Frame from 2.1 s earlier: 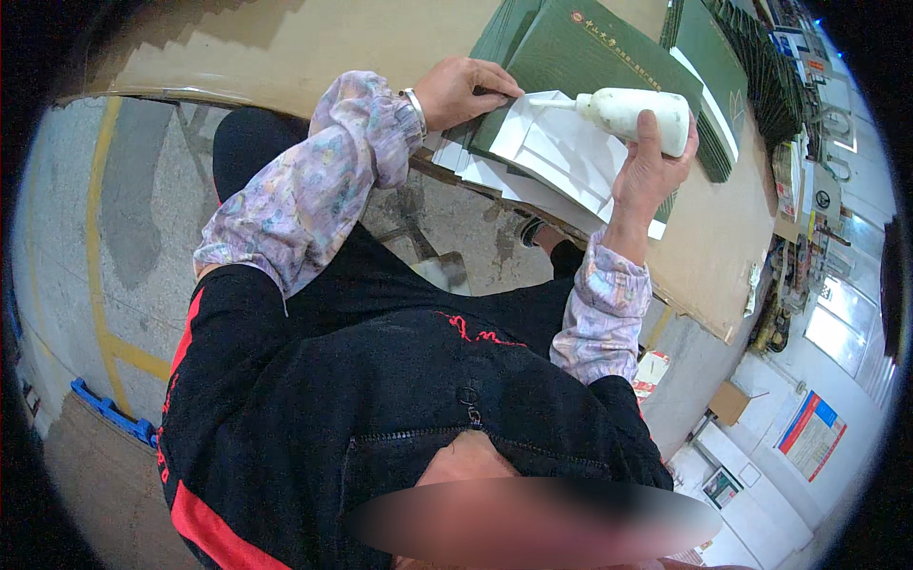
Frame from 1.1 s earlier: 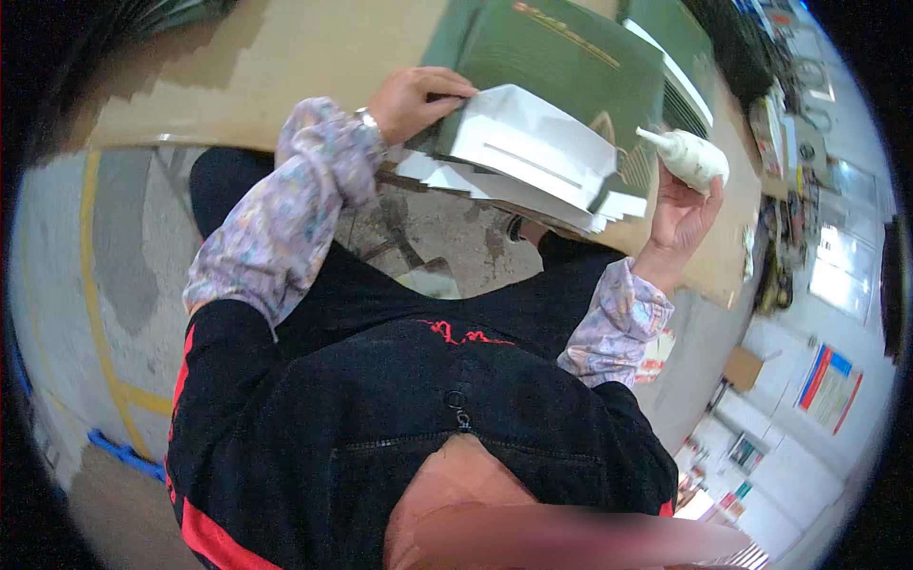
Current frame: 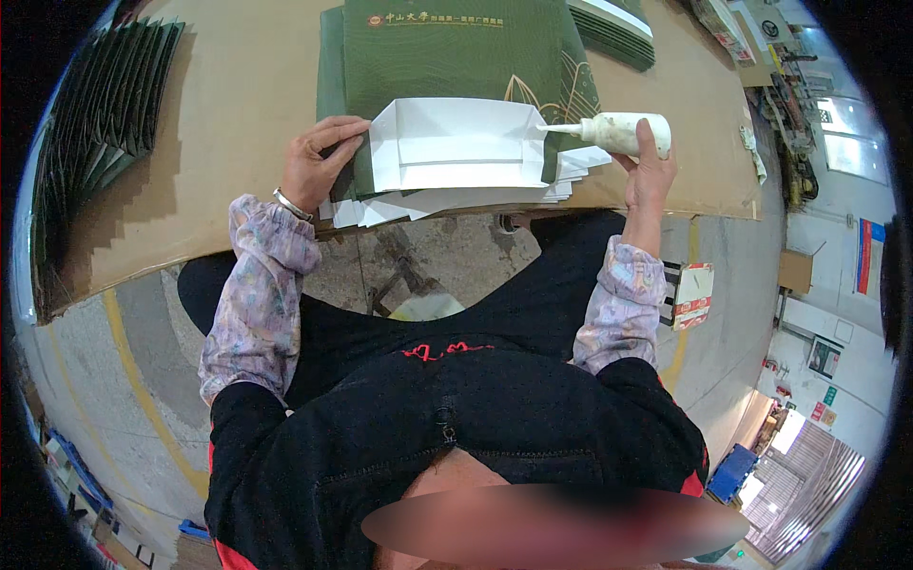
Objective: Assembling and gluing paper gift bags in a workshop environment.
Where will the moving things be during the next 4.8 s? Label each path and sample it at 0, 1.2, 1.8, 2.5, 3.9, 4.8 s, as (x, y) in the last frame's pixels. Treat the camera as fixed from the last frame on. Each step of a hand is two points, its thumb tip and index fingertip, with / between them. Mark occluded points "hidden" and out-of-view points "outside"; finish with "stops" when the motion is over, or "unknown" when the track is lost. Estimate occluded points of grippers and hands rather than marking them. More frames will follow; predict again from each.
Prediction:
white glue bottle: (622, 134) (614, 133) (610, 148) (610, 144) (618, 151) (529, 141)
left hand: (355, 141)/(364, 125) (353, 142)/(365, 126) (350, 142)/(360, 126) (348, 142)/(358, 127) (350, 138)/(360, 121) (368, 199)/(367, 190)
right hand: (641, 120)/(645, 118) (628, 144)/(656, 116) (624, 160)/(644, 133) (625, 151)/(636, 130) (635, 155)/(651, 133) (552, 150)/(575, 87)

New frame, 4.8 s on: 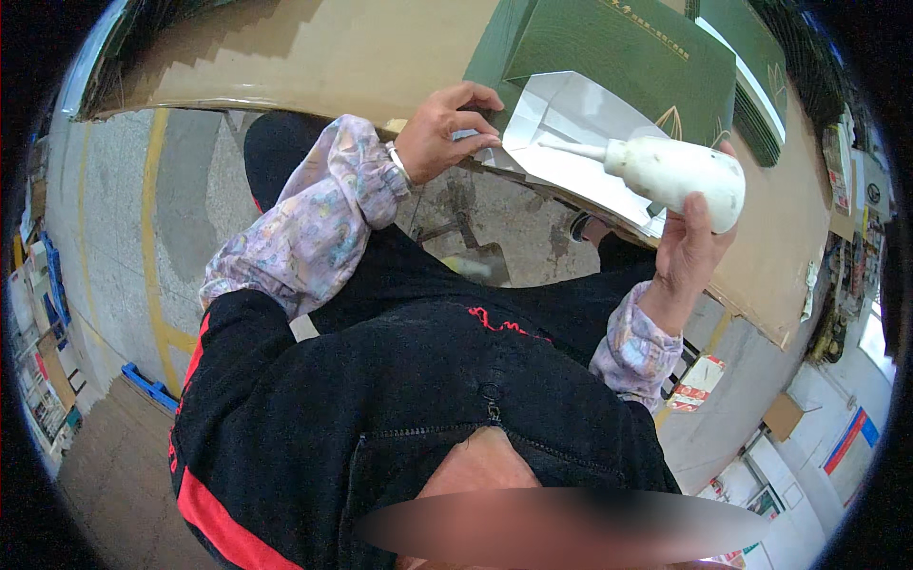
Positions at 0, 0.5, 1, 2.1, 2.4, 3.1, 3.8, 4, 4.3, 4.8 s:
white glue bottle: (671, 174) (611, 150) (595, 142) (606, 161) (610, 168) (623, 189) (648, 212) (661, 220) (674, 234) (684, 246)
green paper bag with folded base: (616, 97) (614, 87) (612, 86) (614, 95) (616, 98) (616, 106) (607, 115) (603, 118) stops
left hand: (491, 141)/(494, 132) (494, 149)/(494, 116) (494, 150)/(493, 115) (490, 148)/(491, 116) (492, 150)/(491, 116) (488, 147)/(488, 114) stops
right hand: (692, 193)/(725, 153) (599, 158)/(669, 113) (583, 146)/(646, 99) (594, 167)/(650, 121) (599, 175)/(654, 129) (605, 200)/(661, 152) (637, 217)/(688, 180) (652, 224)/(699, 191) (663, 236)/(709, 208) (678, 248)/(720, 225)

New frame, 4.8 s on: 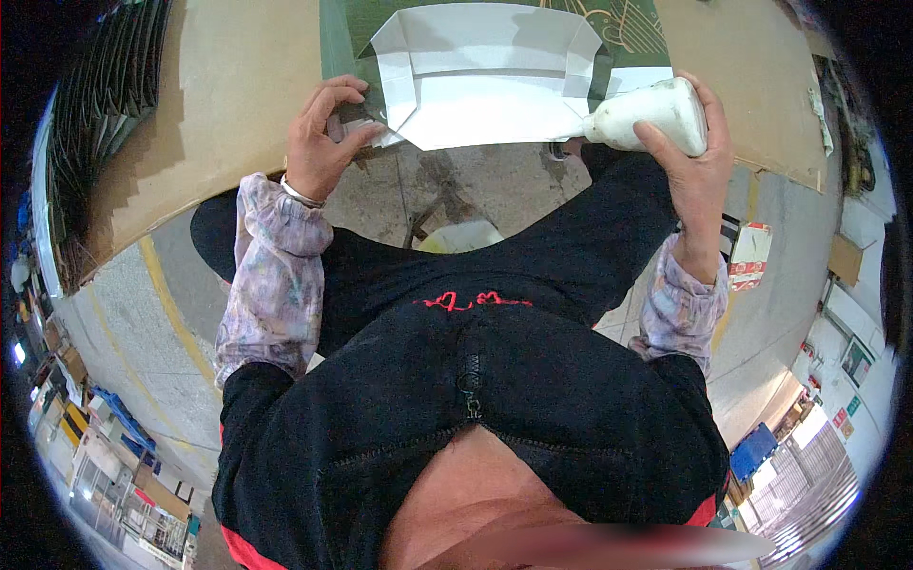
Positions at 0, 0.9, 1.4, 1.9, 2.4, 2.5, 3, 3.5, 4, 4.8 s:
white glue bottle: (645, 118) (698, 117) (682, 115) (669, 119) (687, 113) (685, 114) (726, 115) (749, 114) (731, 109) (738, 110)
green paper bag with folded base: (482, 31) (486, 18) (483, 20) (484, 25) (483, 27) (483, 26) (484, 22) (482, 15) (484, 8) (485, 36)
right hand: (637, 124)/(677, 75) (703, 112)/(733, 96) (685, 111)/(714, 92) (669, 121)/(700, 91) (690, 108)/(720, 92) (691, 107)/(718, 93) (747, 116)/(757, 105) (740, 111)/(754, 71) (726, 105)/(739, 65) (590, 158)/(572, 77)

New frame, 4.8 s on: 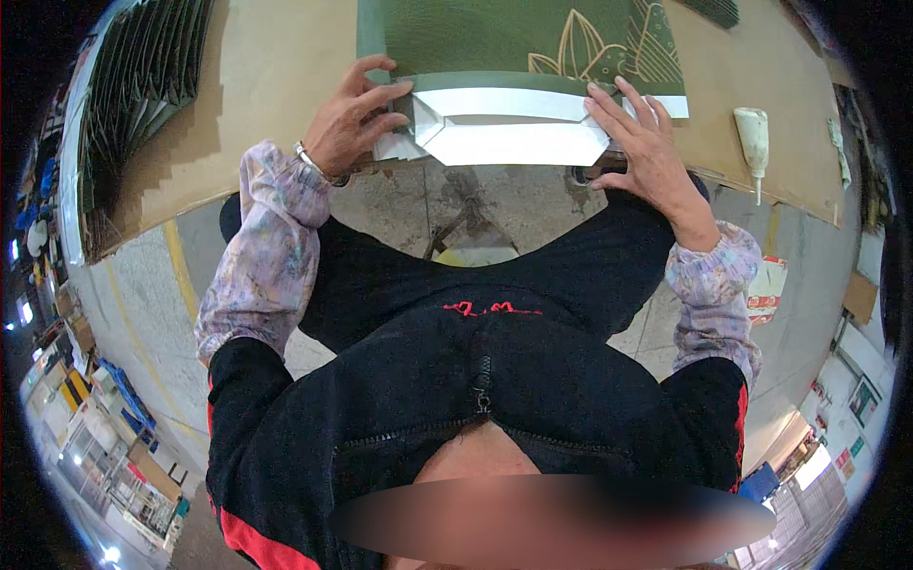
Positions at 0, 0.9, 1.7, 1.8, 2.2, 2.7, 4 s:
green paper bag with folded base: (506, 60) (503, 49) (499, 41) (505, 42) (505, 22) (546, 5) outside
green paper bag with white edge: hidden hidden hidden hidden hidden (447, 41) (542, 14)
left hand: (396, 118)/(408, 89) (433, 111)/(414, 87) (490, 178)/(492, 97) (485, 179)/(492, 97) (455, 175)/(452, 90) (164, 106)/(192, 101) (250, 58)/(205, 58)
right hand: (603, 182)/(587, 103) (569, 103)/(588, 94) (490, 143)/(506, 77) (527, 124)/(554, 65) (591, 96)/(634, 71) (612, 97)/(644, 78) outside

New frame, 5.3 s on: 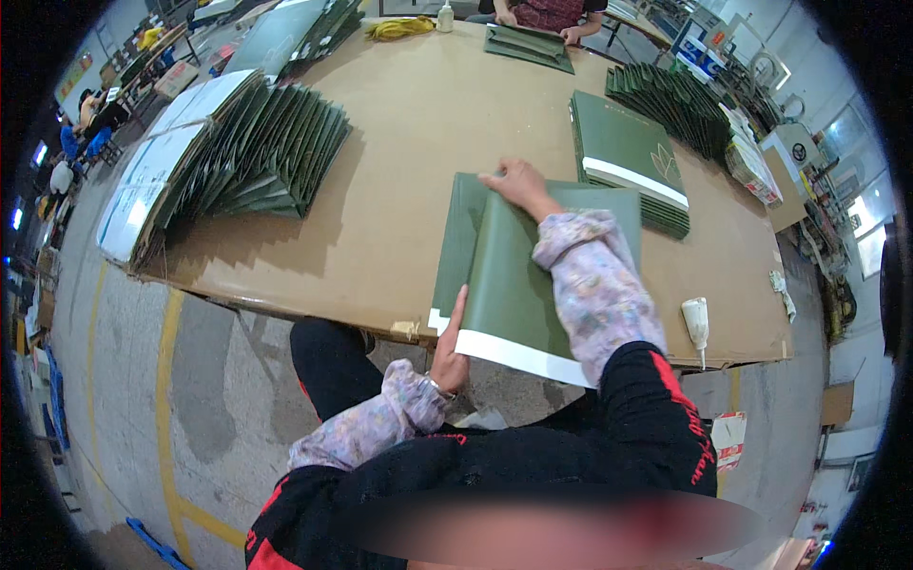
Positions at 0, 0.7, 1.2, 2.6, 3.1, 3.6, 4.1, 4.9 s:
green paper bag with white edge: (539, 285) (555, 294) (581, 286) (523, 299) (498, 287) (504, 290) (501, 290) (523, 291)
left hand: (481, 330)/(465, 289) (510, 319)/(508, 272) (521, 325)/(516, 274) (492, 289)/(481, 259) (469, 275)/(461, 262) (466, 276)/(457, 267) (459, 258)/(437, 259) (493, 200)/(480, 211)
right hand: (486, 183)/(506, 178) (535, 169)/(530, 178) (648, 264)/(669, 243) (595, 338)/(610, 326) (597, 321)/(607, 309) (583, 253)/(594, 247) (581, 227)/(586, 235) (589, 214)/(590, 211)

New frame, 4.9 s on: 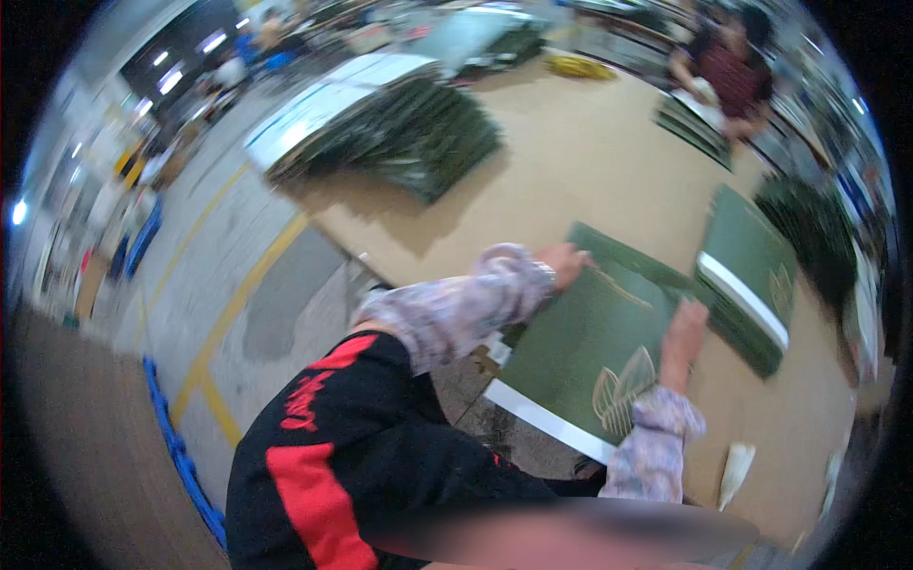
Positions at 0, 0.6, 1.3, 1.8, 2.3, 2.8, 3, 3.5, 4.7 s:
green paper bag with white edge: (588, 356) (581, 348) (576, 349) (557, 346) (570, 360) (555, 353) (554, 354) (567, 357) (577, 349)
left hand: (590, 256)/(577, 263) (565, 241)/(559, 240) (562, 249)/(562, 236) (558, 249)/(555, 230) (567, 248)/(565, 232) (561, 246)/(561, 230) (559, 245)/(559, 229) (567, 249)/(569, 234) (561, 233)/(560, 218)
right hand: (680, 307)/(682, 305) (682, 295)/(676, 304) (680, 277)/(673, 277) (646, 358)/(660, 349) (613, 415)/(632, 396) (599, 408)/(623, 386) (598, 408)/(627, 383) (584, 461)/(612, 441) (611, 432)/(628, 420)

